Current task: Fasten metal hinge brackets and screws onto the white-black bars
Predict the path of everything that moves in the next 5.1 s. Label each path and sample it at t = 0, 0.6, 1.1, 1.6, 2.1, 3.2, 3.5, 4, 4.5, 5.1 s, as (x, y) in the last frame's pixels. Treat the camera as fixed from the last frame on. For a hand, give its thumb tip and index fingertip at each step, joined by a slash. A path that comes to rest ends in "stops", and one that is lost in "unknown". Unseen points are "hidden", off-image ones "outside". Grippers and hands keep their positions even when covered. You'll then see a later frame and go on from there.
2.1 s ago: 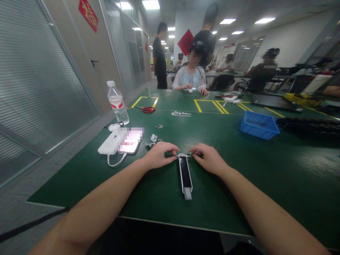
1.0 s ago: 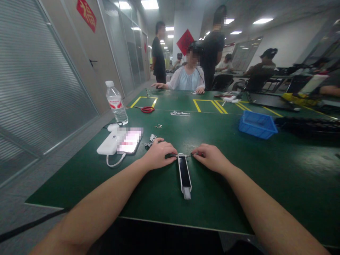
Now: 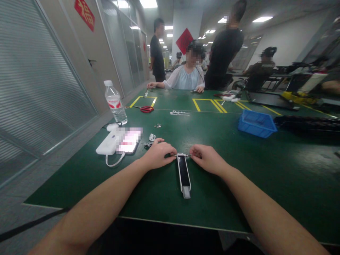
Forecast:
right hand: (194, 156)/(191, 157) (191, 156)/(189, 152) (189, 157)/(187, 153) (193, 159)/(187, 153) (192, 157)/(187, 152) (188, 157)/(184, 153) (188, 157)/(184, 153) (187, 157)/(183, 153) (193, 153)/(188, 145) (197, 152)/(194, 144)

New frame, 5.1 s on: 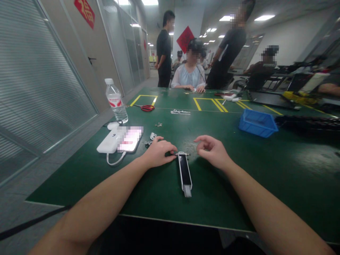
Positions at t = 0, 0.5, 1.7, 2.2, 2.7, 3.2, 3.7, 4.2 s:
left hand: (174, 156)/(176, 154) (175, 157)/(176, 154) (173, 157)/(175, 151) (149, 132)/(154, 130) (155, 139)/(156, 138) (156, 140)/(156, 139) (152, 137)/(155, 132) (163, 138)/(164, 138)
right hand: (198, 151)/(195, 143) (194, 145)/(195, 148) (206, 139)/(203, 145) (200, 146)/(197, 138) (198, 149)/(193, 145) stops

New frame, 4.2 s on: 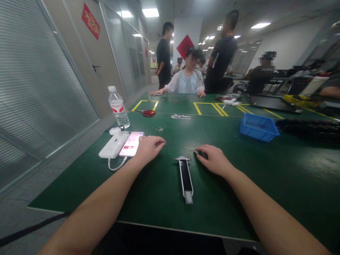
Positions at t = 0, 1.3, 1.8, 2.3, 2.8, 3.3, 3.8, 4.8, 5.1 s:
metal hinge bracket: (158, 145) (169, 158) (169, 158) (170, 157) (171, 157) (171, 157) (171, 159) (172, 163) (173, 163)
left hand: (164, 143)/(165, 143) (174, 166)/(175, 156) (174, 165)/(174, 157) (176, 164)/(175, 157) (176, 163)/(175, 157) (177, 164)/(177, 157) (178, 165)/(177, 159) (176, 163)/(174, 161) (176, 162)/(175, 161)
right hand: (198, 155)/(194, 152) (191, 161)/(191, 162) stops

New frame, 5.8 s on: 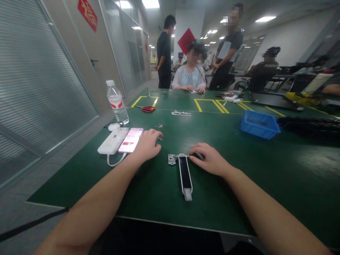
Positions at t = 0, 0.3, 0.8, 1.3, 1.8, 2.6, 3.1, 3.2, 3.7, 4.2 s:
metal hinge bracket: (152, 143) (153, 143) (157, 143) (170, 141) (185, 155) (192, 149) (198, 154) (198, 155) (196, 156) (195, 157)
left hand: (157, 144)/(162, 136) (150, 146)/(155, 140) (156, 146)/(159, 141) (172, 145)/(175, 137) (182, 159)/(187, 155) (178, 153)/(182, 142) (174, 158)/(175, 156) stops
right hand: (191, 158)/(190, 157) (192, 157)/(190, 157) (191, 157)/(189, 157) (192, 155)/(188, 152) (190, 155)/(185, 144) (192, 149)/(190, 145) (201, 154)/(197, 150) (200, 154)/(196, 151) (198, 155)/(195, 153) (197, 157)/(194, 155)

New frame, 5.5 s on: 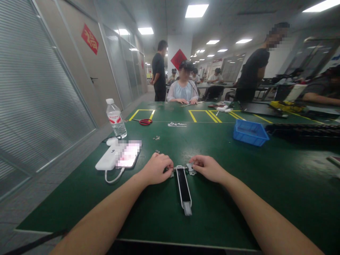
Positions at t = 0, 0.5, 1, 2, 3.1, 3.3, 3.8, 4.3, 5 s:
small metal screw: hidden hidden hidden hidden (157, 153) (157, 153) (157, 152) (164, 155) (167, 157)
left hand: (172, 170)/(172, 171) (172, 170)/(171, 171) (171, 171)/(172, 171) (174, 172)/(172, 170) (157, 158)/(158, 143) (154, 157)/(158, 143) (153, 156)/(158, 147) (164, 159)/(170, 152) (171, 162)/(173, 152)

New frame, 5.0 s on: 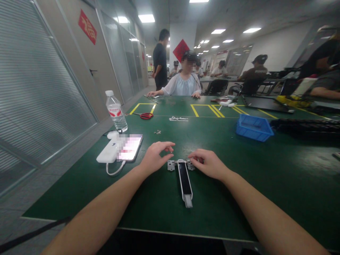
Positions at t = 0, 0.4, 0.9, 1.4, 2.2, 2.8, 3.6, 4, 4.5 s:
small metal screw: (168, 151) (170, 158) (171, 158) (171, 159) (173, 162) stops
left hand: (172, 156)/(175, 146) (175, 159)/(173, 160) (173, 161)/(172, 159) (170, 160)/(172, 159) (170, 164)/(172, 164) stops

